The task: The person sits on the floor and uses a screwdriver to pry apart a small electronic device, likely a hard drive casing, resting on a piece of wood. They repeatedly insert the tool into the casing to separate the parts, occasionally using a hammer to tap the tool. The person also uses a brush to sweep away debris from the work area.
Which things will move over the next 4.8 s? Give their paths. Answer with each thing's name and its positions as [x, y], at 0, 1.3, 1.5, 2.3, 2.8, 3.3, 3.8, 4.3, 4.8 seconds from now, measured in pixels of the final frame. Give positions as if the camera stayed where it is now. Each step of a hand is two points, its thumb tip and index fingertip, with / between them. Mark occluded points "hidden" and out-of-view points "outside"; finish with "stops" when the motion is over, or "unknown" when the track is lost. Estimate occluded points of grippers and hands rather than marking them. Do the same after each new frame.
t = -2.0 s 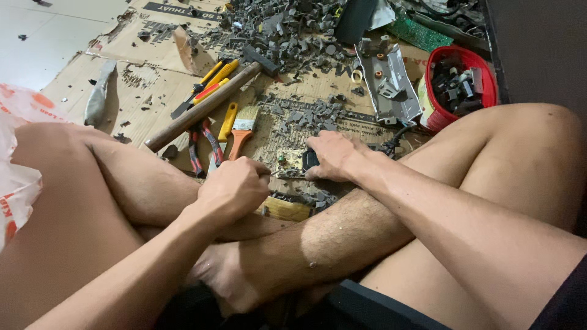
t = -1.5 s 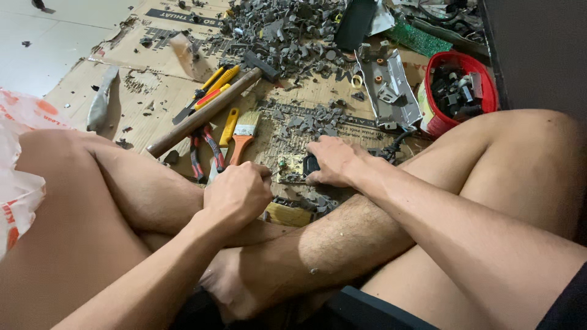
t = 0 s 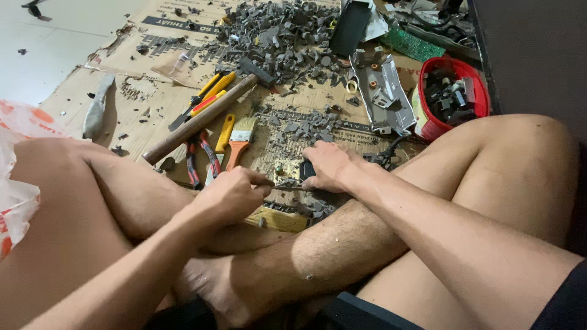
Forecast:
circuit board with black transformer: [305, 171] [306, 175] [306, 177] [304, 177] [305, 178] [305, 179] [305, 178] [304, 177] [293, 184]
screwdriver with amber handle: [270, 187] [265, 176] [271, 173] [245, 180] hidden hidden hidden hidden [256, 159]
left hand: [269, 185]/[275, 187] [265, 179]/[271, 176] [268, 180]/[270, 184] [268, 176]/[260, 185] [281, 161]/[271, 171] [262, 182]/[270, 188] [284, 164]/[278, 168] [260, 165]/[265, 161] [262, 163]/[263, 173]
right hand: [304, 187]/[310, 162] [306, 196]/[307, 156] [307, 194]/[310, 159] [308, 199]/[306, 166] [307, 196]/[303, 165] [308, 202]/[308, 167] [303, 197]/[305, 165] [307, 193]/[310, 167] [293, 179]/[281, 172]

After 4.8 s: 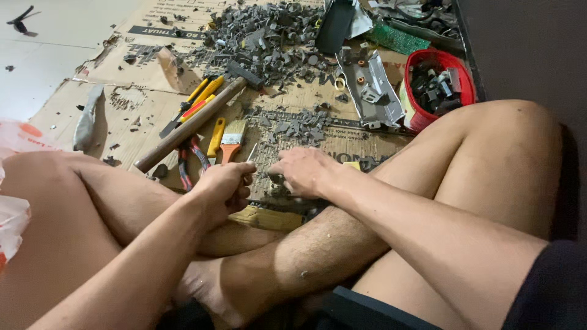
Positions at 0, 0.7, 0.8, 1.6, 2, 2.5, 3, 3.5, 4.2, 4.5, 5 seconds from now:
circuit board with black transformer: [286, 185] [281, 186] [281, 187] [282, 187] [286, 182] [292, 183] [299, 181] [304, 175] [306, 169] stops
screwdriver with amber handle: [247, 162] [252, 162] [254, 160] [251, 161] [252, 164] [249, 164] [245, 166] [266, 193] [269, 202] [279, 202] [271, 196]
left hand: [252, 167]/[254, 176] [258, 165]/[257, 171] [258, 165]/[258, 171] [257, 164]/[257, 170] [258, 167]/[256, 177] [255, 168]/[252, 176] [251, 168]/[254, 172] [261, 193]/[268, 194] [267, 207]/[277, 207] [260, 214]/[269, 214] [264, 200]/[274, 201]
right hand: [286, 180]/[273, 174] [282, 176]/[280, 176] [283, 176]/[282, 175] [280, 177]/[278, 174] [289, 190]/[305, 165] [314, 181]/[324, 189] [305, 180]/[292, 174] [303, 170]/[311, 137] [300, 187]/[309, 158] stops

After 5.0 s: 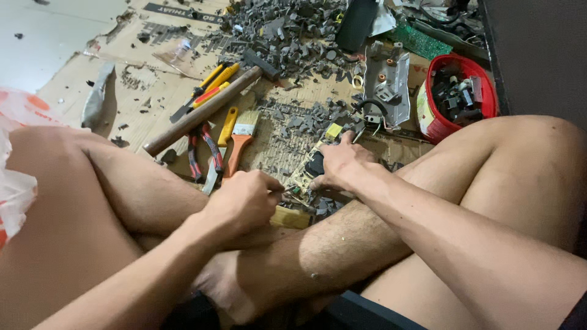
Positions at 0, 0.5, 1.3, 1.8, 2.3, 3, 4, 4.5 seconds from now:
circuit board with black transformer: [316, 165] [314, 162] [315, 169] [345, 72] [375, 58] [448, 42] [425, 36] [342, 85]
screwdriver with amber handle: [283, 191] [289, 184] [259, 158] [245, 149] stops
paintbrush with orange handle: [241, 138] [241, 138] [241, 138] [240, 120] [300, 166] [319, 180] [323, 94] [275, 94]
left hand: [275, 194]/[284, 196] [277, 198]/[283, 203] [255, 162]/[254, 168] [242, 143]/[228, 145] [293, 168]/[282, 176] [308, 161]/[304, 166] [328, 105]/[318, 117] [272, 103]/[267, 110]
right hand: [313, 184]/[322, 155] [319, 184]/[327, 156] [332, 169]/[317, 156] [334, 91]/[346, 78] [356, 70]/[384, 58] [448, 29]/[455, 52] [410, 38]/[432, 47] [332, 101]/[350, 85]

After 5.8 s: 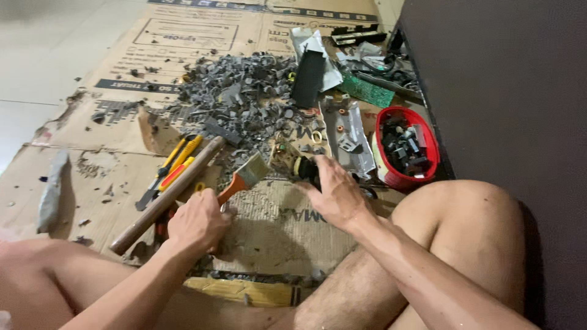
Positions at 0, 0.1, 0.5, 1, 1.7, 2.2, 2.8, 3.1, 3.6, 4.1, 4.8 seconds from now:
circuit board with black transformer: [301, 165] [302, 167] [300, 166] [298, 168] [298, 172] [301, 168] [311, 159] [309, 161] [294, 224] stops
screwdriver with amber handle: [215, 252] [215, 252] [215, 252] [215, 252] [215, 252] [215, 252] [215, 245] [215, 241] [214, 236] [213, 247] [241, 265]
paintbrush with orange handle: [238, 182] [243, 189] [227, 210] [221, 188] [232, 173] [252, 157] [284, 167] [278, 142] [249, 182] stops
left hand: [227, 212]/[212, 211] [228, 215]/[212, 212] [208, 235]/[210, 242] [215, 180]/[197, 187] [226, 177]/[222, 184] [259, 165]/[255, 168] [289, 176]/[288, 172] [273, 150]/[275, 149] [229, 265]/[222, 253] [219, 253]/[216, 250] [246, 263]/[256, 265]
right hand: [298, 187]/[311, 162] [300, 186]/[312, 161] [303, 185]/[310, 166] [305, 187]/[310, 168] [300, 191]/[311, 173] [297, 189]/[310, 169] [301, 173]/[325, 156] [301, 179]/[320, 156] [300, 232]/[301, 207] [298, 238]/[299, 213] [302, 241]/[298, 217]

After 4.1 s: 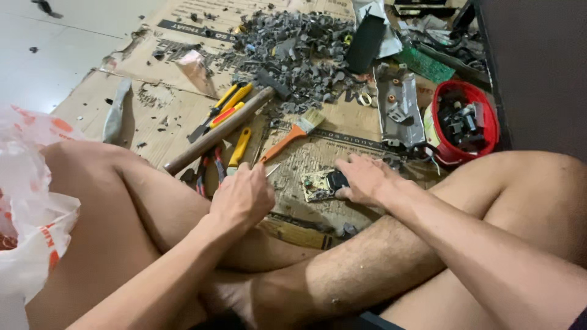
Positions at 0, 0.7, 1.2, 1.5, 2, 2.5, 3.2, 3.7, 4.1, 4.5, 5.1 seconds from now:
circuit board with black transformer: [334, 182] [332, 181] [332, 182] [331, 184] [328, 185] [319, 184] [323, 184] stops
screwdriver with amber handle: [267, 175] [293, 196] [309, 194] [302, 201] [298, 202] [294, 199] [285, 208] [291, 210] [289, 210] stops
left hand: [266, 189]/[261, 187] [291, 200]/[298, 206] [305, 198]/[310, 201] [301, 203]/[301, 210] [299, 205]/[292, 213] [294, 202]/[291, 209] [278, 217]/[282, 221] [282, 219]/[283, 224] [288, 213]/[293, 220] [285, 216]/[290, 223] [283, 217]/[289, 223]
right hand: [335, 195]/[338, 173] [339, 198]/[338, 176] [337, 197]/[338, 174] [343, 191]/[348, 181] [340, 190]/[335, 178] [331, 193]/[316, 170] [323, 197]/[331, 180] stops

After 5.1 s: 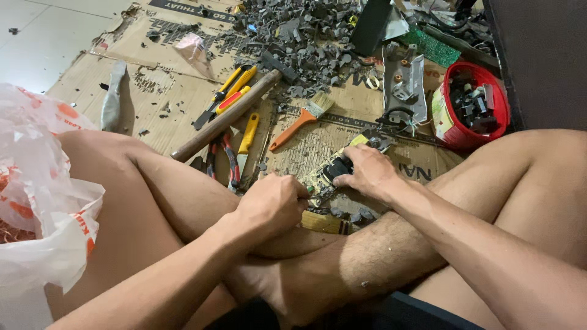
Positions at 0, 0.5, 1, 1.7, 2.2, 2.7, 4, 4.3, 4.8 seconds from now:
screwdriver with amber handle: [305, 197] [312, 191] [316, 192] [321, 189] [306, 186] hidden [299, 177] [295, 170] [299, 173]
left hand: [302, 201]/[307, 207] [299, 200]/[304, 207] [303, 201]/[302, 203] [305, 200]/[310, 203] [302, 194]/[301, 198] [301, 192]/[301, 194] [288, 184]/[290, 193] [285, 184]/[287, 191] [289, 193]/[290, 189]
right hand: [336, 183]/[344, 163] [336, 183]/[343, 161] [335, 181]/[344, 158] [337, 182]/[344, 161] [337, 184]/[332, 162] [332, 187]/[327, 162] [335, 182]/[328, 163] [343, 177]/[334, 161] [333, 179]/[343, 160]

